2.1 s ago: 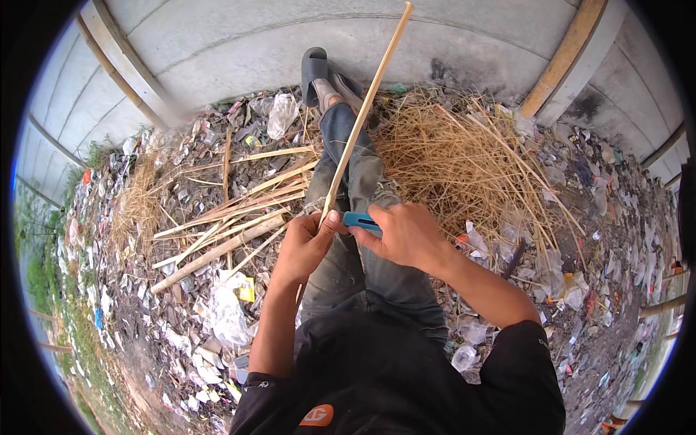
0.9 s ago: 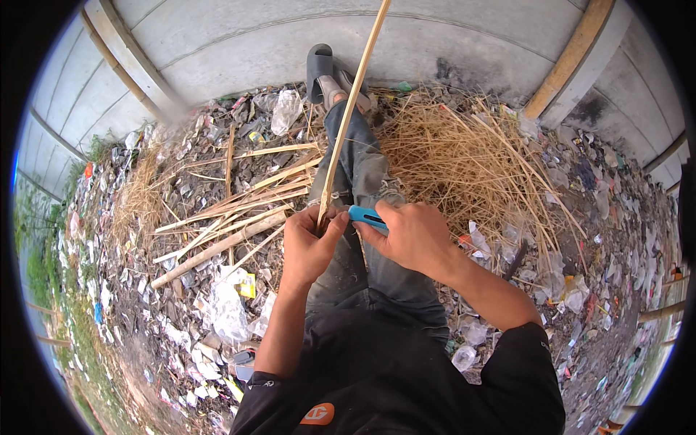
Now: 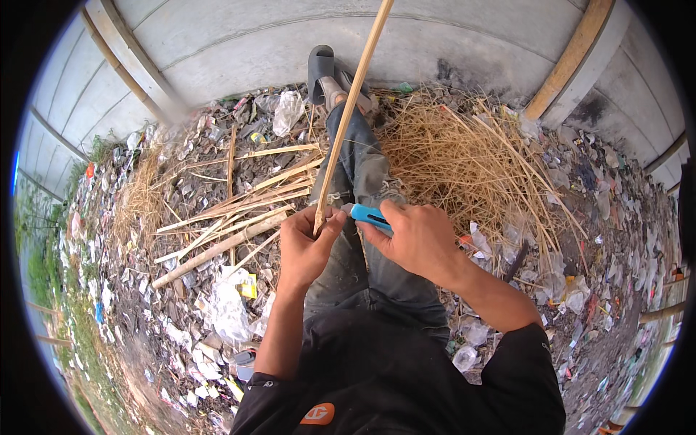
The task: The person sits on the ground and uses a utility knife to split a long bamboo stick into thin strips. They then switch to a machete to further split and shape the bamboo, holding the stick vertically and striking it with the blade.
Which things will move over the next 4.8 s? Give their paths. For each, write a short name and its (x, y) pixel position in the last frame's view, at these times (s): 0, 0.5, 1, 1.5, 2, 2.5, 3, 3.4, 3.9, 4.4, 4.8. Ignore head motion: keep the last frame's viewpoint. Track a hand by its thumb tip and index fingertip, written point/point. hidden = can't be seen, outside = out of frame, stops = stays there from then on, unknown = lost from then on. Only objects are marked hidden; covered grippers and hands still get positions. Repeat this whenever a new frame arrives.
long thin bamboo strip: (323, 201) (335, 203) (348, 209) (333, 206) (363, 231) (316, 198) (322, 198) (330, 201) (330, 204) (335, 203) (350, 216)
blue utility knife: (372, 217) (367, 219) (370, 222) (364, 224) (371, 191) (364, 209) (359, 216) (360, 219) (364, 216) (377, 209) (408, 186)
left hand: (342, 216)/(341, 221) (344, 218)/(342, 220) (341, 215)/(340, 220) (339, 215)/(339, 227) (356, 245)/(351, 249) (334, 208)/(337, 217) (337, 213)/(336, 222) (325, 214)/(323, 217) (331, 213)/(323, 226) (332, 220)/(330, 206) (346, 235)/(347, 224)
right hand: (365, 226)/(391, 220) (362, 230)/(390, 225) (364, 233)/(390, 230) (359, 234)/(385, 231) (359, 202)/(386, 207) (356, 217)/(382, 219) (357, 225)/(383, 221) (354, 227)/(381, 228) (350, 223)/(380, 227) (362, 213)/(384, 224) (389, 188)/(400, 186)

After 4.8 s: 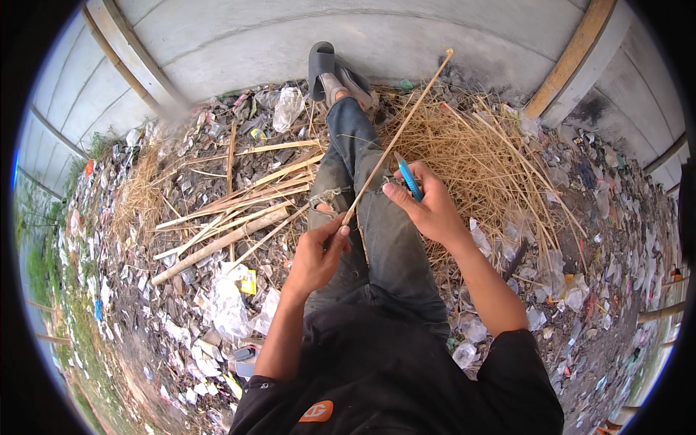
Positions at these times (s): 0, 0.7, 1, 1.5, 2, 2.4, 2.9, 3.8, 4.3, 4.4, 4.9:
long thin bamboo strip: (351, 211) (370, 240) (371, 239) (371, 239) (371, 242) (372, 242) (375, 238) (382, 231) stops
blue utility knife: (410, 181) (426, 214) (426, 216) (413, 220) (414, 225) (420, 232) (417, 228) (418, 225) (420, 207) (417, 213) (429, 208)
left hand: (348, 230)/(348, 219) (338, 263)/(338, 256) (338, 262)/(338, 256) (346, 259)/(346, 254) (356, 256)/(357, 251) (356, 255)/(357, 251) (363, 249)/(363, 247) (375, 239)/(373, 239) (369, 246)/(373, 233) stops
right hand: (390, 182)/(402, 181) (427, 217)/(424, 221) (426, 215)/(427, 224) (411, 217)/(417, 230) (412, 219)/(415, 237) (417, 215)/(414, 236) (415, 213)/(420, 238) (415, 209)/(422, 235) (408, 213)/(421, 224) (403, 225)/(411, 234) (427, 204)/(432, 222)

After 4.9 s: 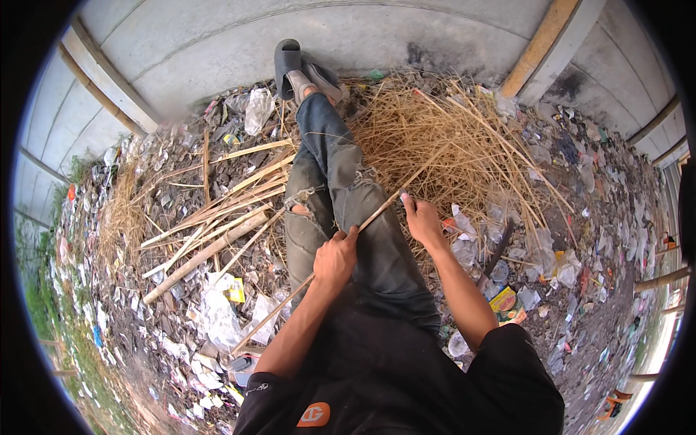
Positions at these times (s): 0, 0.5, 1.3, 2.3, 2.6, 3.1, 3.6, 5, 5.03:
blue utility knife: (408, 199) (398, 209) (397, 207) (399, 219) (420, 205) hidden hidden hidden hidden
dark-bladed machete: (500, 250) (500, 250) (500, 250) (500, 250) (500, 250) (500, 250) (499, 256) (454, 185) (449, 185)
left hand: (352, 241)/(355, 228) (346, 246)/(352, 229) (348, 245)/(352, 231) (350, 243)/(352, 230) (350, 243)/(351, 233) (339, 249)/(340, 238) (304, 269)/(304, 255) (325, 259)/(329, 250) (326, 258)/(330, 249)
right hand: (405, 194)/(413, 213) (393, 202)/(402, 223) (393, 203)/(397, 223) (395, 202)/(400, 227) (413, 199)/(412, 212) (474, 266)/(489, 265) (474, 283)/(477, 287) (448, 219)/(443, 235) (441, 222)/(438, 240)

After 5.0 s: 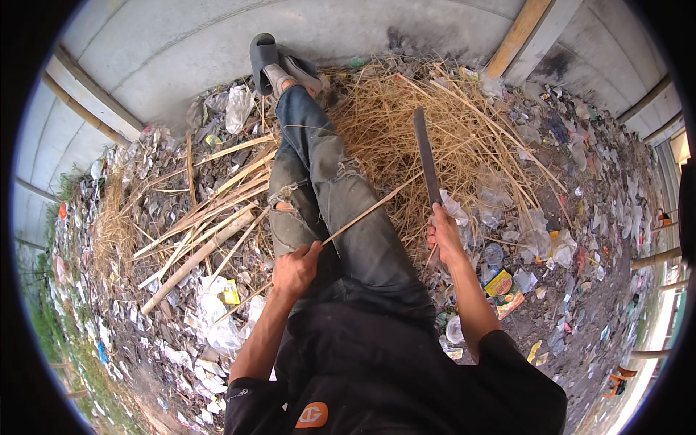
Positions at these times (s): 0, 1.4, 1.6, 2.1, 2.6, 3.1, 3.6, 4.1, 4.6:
long thin bamboo strip: (346, 227) (349, 222) (349, 221) (349, 221) (349, 222) (353, 219) (307, 201) (301, 186) (333, 207)
dark-bladed machete: (431, 176) (431, 161) (368, 184) (411, 167) (433, 160) (433, 167) (528, 229) (533, 245) (533, 245)
left hand: (314, 254)/(318, 245) (322, 248)/(319, 242) (319, 250)/(318, 243) (317, 253)/(315, 245) (317, 252)/(312, 244) (320, 248)/(317, 242) (296, 237)/(295, 241) (284, 239)/(284, 243) (305, 242)/(295, 231)
right hand: (429, 210)/(428, 228) (434, 187)/(432, 202) (404, 209)/(408, 226) (430, 193)/(430, 209) (432, 189)/(430, 208) (445, 196)/(442, 214) (512, 242)/(532, 239) (387, 201)/(389, 198) (421, 256)/(423, 252)

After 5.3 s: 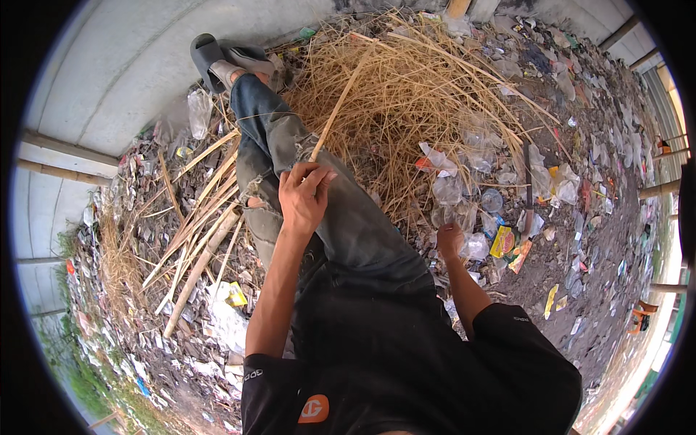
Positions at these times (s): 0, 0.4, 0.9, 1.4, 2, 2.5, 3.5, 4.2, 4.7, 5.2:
long thin bamboo strip: (313, 158) (301, 183) (272, 195) (271, 195) (261, 176) (233, 159) (265, 107) (214, 119) (212, 121) (198, 144)
blue utility knife: hidden hidden (401, 240) (396, 232) (460, 166) outside (295, 8) (227, 75) (281, 116) (267, 73)
left hand: (331, 178)/(328, 160) (300, 194)/(285, 176) (274, 223)/(270, 213) (269, 231)/(268, 223) (255, 227)/(275, 215) (226, 216)/(266, 211) (275, 155)/(259, 121) (214, 132)/(223, 117) (204, 145)/(218, 144) (195, 157)/(207, 146)
right hand: (444, 226)/(446, 227) (447, 263)/(452, 258) (440, 267)/(446, 259) (395, 238)/(402, 232) (461, 154)/(462, 158) outside (261, 26)/(267, 29) (215, 89)/(230, 92) (271, 125)/(291, 120) (258, 81)/(284, 88)

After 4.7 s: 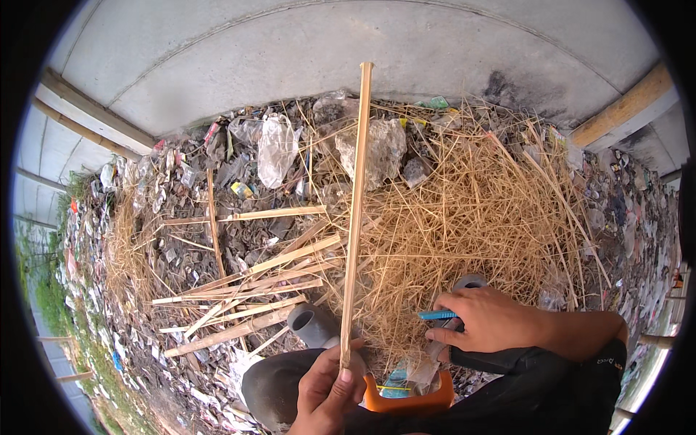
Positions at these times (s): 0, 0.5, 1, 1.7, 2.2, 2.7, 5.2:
long thin bamboo strip: (349, 299) (347, 372) (360, 373) (370, 394) (416, 387) (414, 369) hidden
blue utility knife: (440, 315) (479, 312) (412, 409) (531, 210) (540, 337) (483, 358) hidden
left hand: (351, 368)/(356, 342) (349, 400)/(354, 367) (365, 396)/(363, 355) (362, 410)/(373, 384) (393, 424)/(405, 378) (402, 397)/(420, 362) (301, 246)/(296, 236)
right hand: (434, 342)/(445, 317) (467, 328)/(476, 317) (395, 426)/(435, 390) (511, 215)/(517, 245) (506, 345)/(496, 325) (456, 380)/(474, 349) unknown

